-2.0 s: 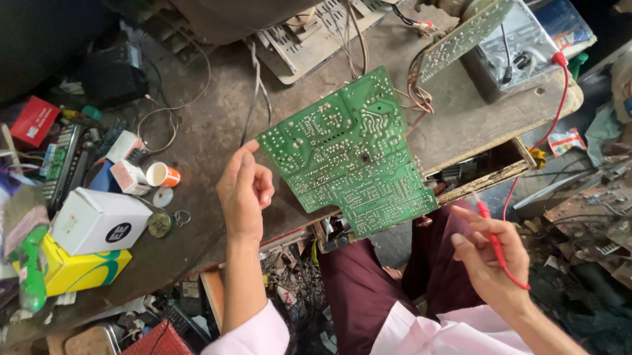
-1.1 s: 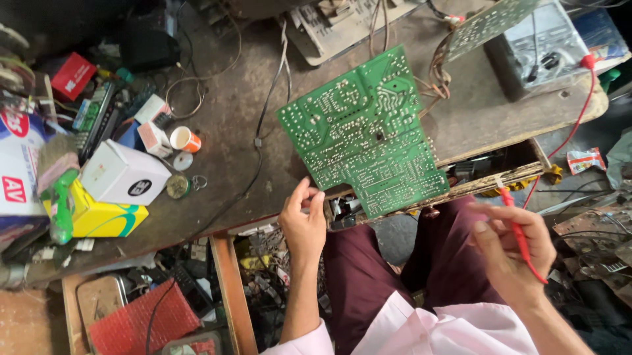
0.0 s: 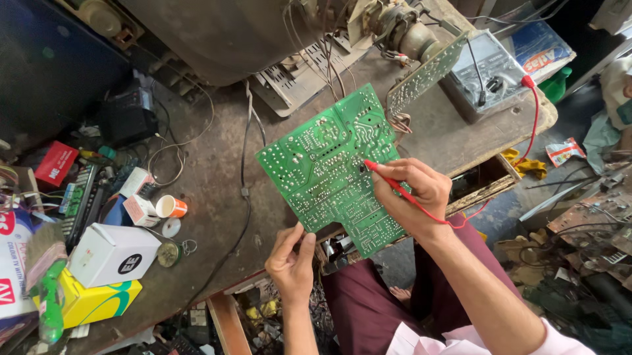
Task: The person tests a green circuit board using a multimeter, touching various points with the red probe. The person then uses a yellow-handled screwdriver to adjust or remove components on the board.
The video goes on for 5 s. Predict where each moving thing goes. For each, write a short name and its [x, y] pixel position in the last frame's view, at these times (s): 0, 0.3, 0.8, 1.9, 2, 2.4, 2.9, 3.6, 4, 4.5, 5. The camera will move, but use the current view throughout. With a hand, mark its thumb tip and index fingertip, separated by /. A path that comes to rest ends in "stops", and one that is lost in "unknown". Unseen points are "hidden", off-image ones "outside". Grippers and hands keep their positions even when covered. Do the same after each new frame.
red multimeter probe: [388, 179] [386, 180] [386, 183] [383, 178] [385, 178] [383, 174] [513, 102] [504, 91] [496, 99] [411, 195] [390, 185]
black multimeter lead: [473, 61] [473, 61] [473, 61] [473, 61] [473, 61] [473, 61] [473, 61] [452, 11] [443, 93] stops
right hand: [378, 175]/[380, 168] [376, 174]/[375, 166] [372, 174]/[370, 166] [370, 173]/[368, 161] [370, 170]/[368, 160] [369, 169]/[370, 157] [491, 103]/[501, 87] [487, 101]/[490, 80] [489, 104]/[481, 86] [399, 193]/[402, 183] [378, 179]/[379, 173]

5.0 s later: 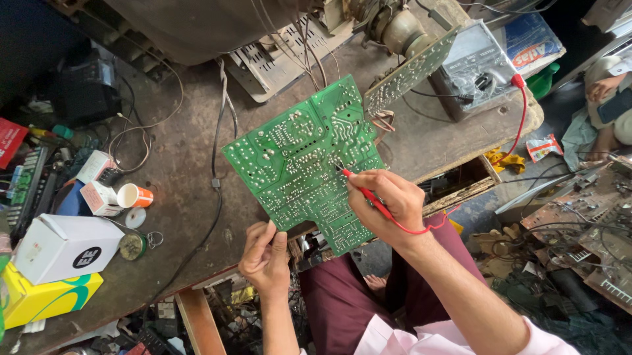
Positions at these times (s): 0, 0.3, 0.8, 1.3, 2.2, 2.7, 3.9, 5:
green circuit board: [310, 166] [309, 167] [310, 167] [312, 166] [288, 180] [276, 184] [301, 180] [312, 172]
red multimeter probe: [366, 192] [358, 190] [364, 185] [360, 178] [362, 177] [367, 169] [394, 179] [373, 177]
left hand: [285, 234]/[276, 223] [284, 234]/[275, 222] [285, 234]/[276, 222] [286, 234]/[277, 222] [273, 238]/[264, 228] [267, 237]/[268, 226] [275, 244]/[265, 233] [283, 235]/[274, 223]
right hand: [354, 184]/[356, 179] [343, 182]/[344, 174] [349, 175]/[352, 172] [345, 171]/[349, 165] [347, 174]/[352, 163] [352, 166]/[359, 156] [377, 168]/[375, 154] [356, 166]/[357, 158]

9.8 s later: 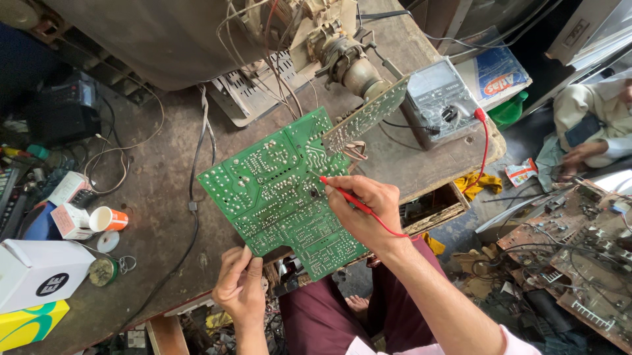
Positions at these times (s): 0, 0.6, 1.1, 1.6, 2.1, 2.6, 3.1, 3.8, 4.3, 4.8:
red multimeter probe: [347, 196] [350, 215] [326, 242] [322, 237] [317, 234] [315, 232] [315, 232] [317, 230] [317, 230] [322, 227]
right hand: [330, 188]/[330, 180] [335, 206]/[334, 199] [311, 233]/[312, 226] [307, 228]/[306, 224] [300, 224]/[300, 218] [300, 222]/[300, 217] [300, 223]/[299, 218] [303, 221]/[303, 216] [303, 221]/[304, 216] [307, 217]/[308, 214]

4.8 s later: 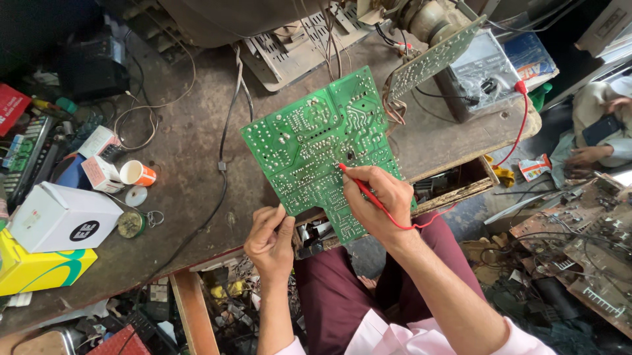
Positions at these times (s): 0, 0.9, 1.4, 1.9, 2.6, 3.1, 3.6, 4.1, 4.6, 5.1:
red multimeter probe: [362, 186] [362, 185] [360, 184] [359, 183] [358, 183] [357, 178] [356, 177] [355, 206] [328, 251] [334, 253]
right hand: [348, 177]/[350, 173] [348, 176]/[349, 170] [345, 174]/[347, 167] [345, 174]/[346, 167] [344, 174]/[345, 167] [342, 170]/[344, 162] [342, 168]/[343, 162] [342, 196]/[342, 191] [317, 245]/[317, 238] [319, 241]/[324, 243]

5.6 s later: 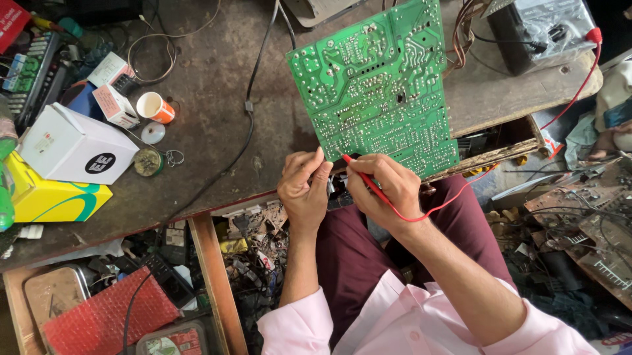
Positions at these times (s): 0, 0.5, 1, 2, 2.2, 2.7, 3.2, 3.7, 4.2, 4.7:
red multimeter probe: [366, 178] [365, 179] [364, 178] [367, 170] [376, 164] [368, 161] stops
right hand: [352, 169]/[356, 164] [349, 168]/[354, 162] [349, 168]/[353, 161] [353, 160]/[357, 153] [362, 153]/[368, 148] [353, 150]/[358, 146] stops

